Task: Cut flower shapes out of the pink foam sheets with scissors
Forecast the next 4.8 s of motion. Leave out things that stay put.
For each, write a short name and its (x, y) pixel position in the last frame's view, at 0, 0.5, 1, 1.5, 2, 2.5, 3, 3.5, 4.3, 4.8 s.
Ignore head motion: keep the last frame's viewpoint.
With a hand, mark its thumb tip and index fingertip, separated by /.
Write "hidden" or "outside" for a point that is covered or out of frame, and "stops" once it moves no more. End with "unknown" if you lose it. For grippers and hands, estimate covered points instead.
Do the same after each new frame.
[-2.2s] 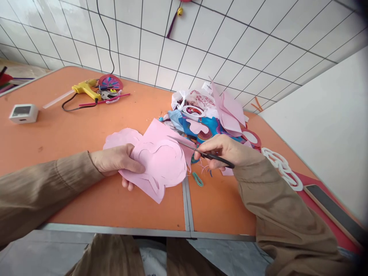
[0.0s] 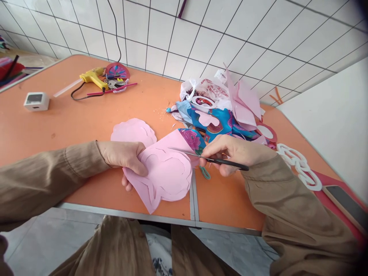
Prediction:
pink foam sheet stack with flower template: (163, 172) (164, 172) (163, 174) (163, 175) (163, 179) (163, 179) (162, 181) (162, 183) (161, 185) (160, 185)
black-handled scissors: (208, 159) (207, 158) (207, 158) (209, 160) (199, 162) (195, 162) (195, 163) (196, 163) (184, 163) (183, 145)
left hand: (148, 180)/(141, 189) (147, 178)/(144, 188) (147, 181)/(140, 187) (143, 183)/(137, 187) (144, 183)/(139, 192) (143, 183)/(138, 192) (141, 184)/(136, 193) (140, 185)/(135, 194) stops
right hand: (214, 178)/(202, 168) (215, 177)/(203, 168) (216, 179)/(203, 168) (226, 185)/(207, 169) (214, 188)/(200, 172) (205, 185)/(195, 172) (202, 185)/(196, 174) (205, 185)/(197, 174) (196, 185)/(183, 175) (182, 161)/(180, 154)

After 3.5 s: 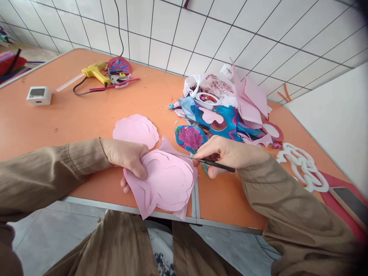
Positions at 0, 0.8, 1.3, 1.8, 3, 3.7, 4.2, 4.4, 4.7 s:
pink foam sheet stack with flower template: (164, 179) (163, 182) (162, 182) (167, 126) (158, 108) (160, 108) (162, 115) (165, 121) (167, 127)
black-handled scissors: (200, 160) (187, 160) (186, 142) hidden (194, 133) stops
long pink foam offcut strip: (194, 176) (193, 176) (193, 172) (193, 172) (192, 172) (266, 141) (257, 148) stops
left hand: (141, 181)/(137, 190) (139, 183)/(138, 192) (140, 183)/(136, 191) (151, 143)/(151, 148) (158, 127)/(156, 128) (159, 127)/(153, 132) (160, 129)/(156, 135) (162, 134)/(158, 141) (162, 139)/(159, 144)
right hand: (208, 183)/(200, 172) (198, 183)/(185, 172) (185, 159)/(182, 151) unknown

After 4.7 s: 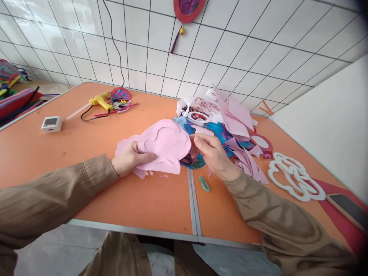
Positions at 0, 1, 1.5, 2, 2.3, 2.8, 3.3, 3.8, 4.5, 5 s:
left hand: (160, 157)/(157, 162) (164, 159)/(161, 166) (164, 161)/(161, 169) (163, 162)/(161, 159) (163, 161)/(161, 158) (162, 158)/(159, 156) (162, 158)/(159, 156) (163, 160)/(159, 158) (163, 159)/(158, 158) (163, 160)/(160, 161)
right hand: (190, 138)/(183, 146) (167, 165)/(169, 160) (169, 165)/(170, 162) (168, 166)/(169, 160) (178, 151)/(179, 167) (180, 149)/(178, 167) (181, 152)/(181, 166) (185, 150)/(181, 165) (182, 154)/(180, 170) (183, 152)/(182, 167)

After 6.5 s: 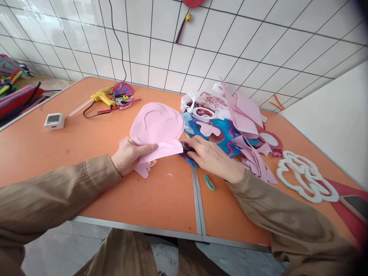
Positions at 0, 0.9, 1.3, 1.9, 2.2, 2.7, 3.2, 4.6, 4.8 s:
pink foam sheet stack with flower template: (156, 132) (156, 121) (184, 114) (189, 128) (190, 134) (191, 139) (190, 139) (185, 142) (184, 141)
black-handled scissors: (187, 148) (195, 135) (219, 118) (246, 93) (249, 91) (224, 104) (220, 107) (211, 110) (210, 109)
left hand: (162, 146)/(160, 147) (161, 135)/(157, 139) (184, 131)/(183, 130) (185, 138)/(194, 130) (183, 144)/(191, 138) (180, 151)/(185, 150) (185, 148)/(191, 144) (190, 126)/(177, 137) (189, 125)/(175, 135)
right hand: (190, 150)/(181, 142) (192, 143)/(188, 137) (223, 118)/(210, 126) (226, 99)/(234, 96) (227, 102)/(237, 94) (206, 123)/(213, 109) (202, 121)/(211, 111) (195, 125)/(202, 114) (195, 121)/(201, 113)

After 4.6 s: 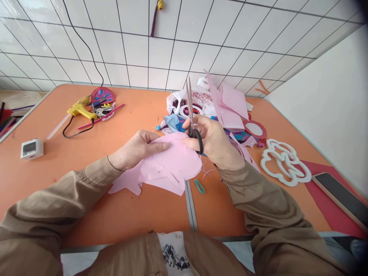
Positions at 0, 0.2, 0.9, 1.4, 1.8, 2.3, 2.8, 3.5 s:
pink foam sheet stack with flower template: (171, 162) (170, 161) (166, 143) (166, 143) (167, 146) (167, 148) (167, 154) (167, 152)
black-handled scissors: (192, 126) (191, 125) (202, 119) (203, 117) (199, 120) (198, 121) (192, 124) (193, 124)
left hand: (173, 145)/(163, 155) (172, 144)/(161, 154) (160, 128)/(152, 140) (159, 128)/(151, 142) (162, 130)/(151, 145) (163, 133)/(149, 147) (165, 137)/(157, 150) (166, 136)/(161, 145)
right hand: (179, 143)/(185, 129) (177, 140)/(184, 128) (187, 135)/(193, 122) (188, 132)/(194, 121) (185, 136)/(190, 123) (184, 138)/(189, 123) (180, 141)/(186, 127) (181, 138)/(187, 127)

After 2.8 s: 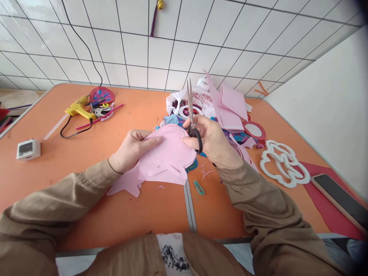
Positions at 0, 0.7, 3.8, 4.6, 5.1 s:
pink foam sheet stack with flower template: (167, 155) (167, 153) (157, 127) stops
black-handled scissors: (192, 125) (193, 125) (177, 158) stops
left hand: (164, 138)/(156, 150) (165, 137)/(161, 146) (142, 115)/(136, 131) (143, 117)/(138, 134) (144, 117)/(140, 134)
right hand: (180, 142)/(186, 128) (181, 139)/(187, 127) (187, 128)/(181, 145) (177, 136)/(176, 147) (177, 138)/(179, 150)

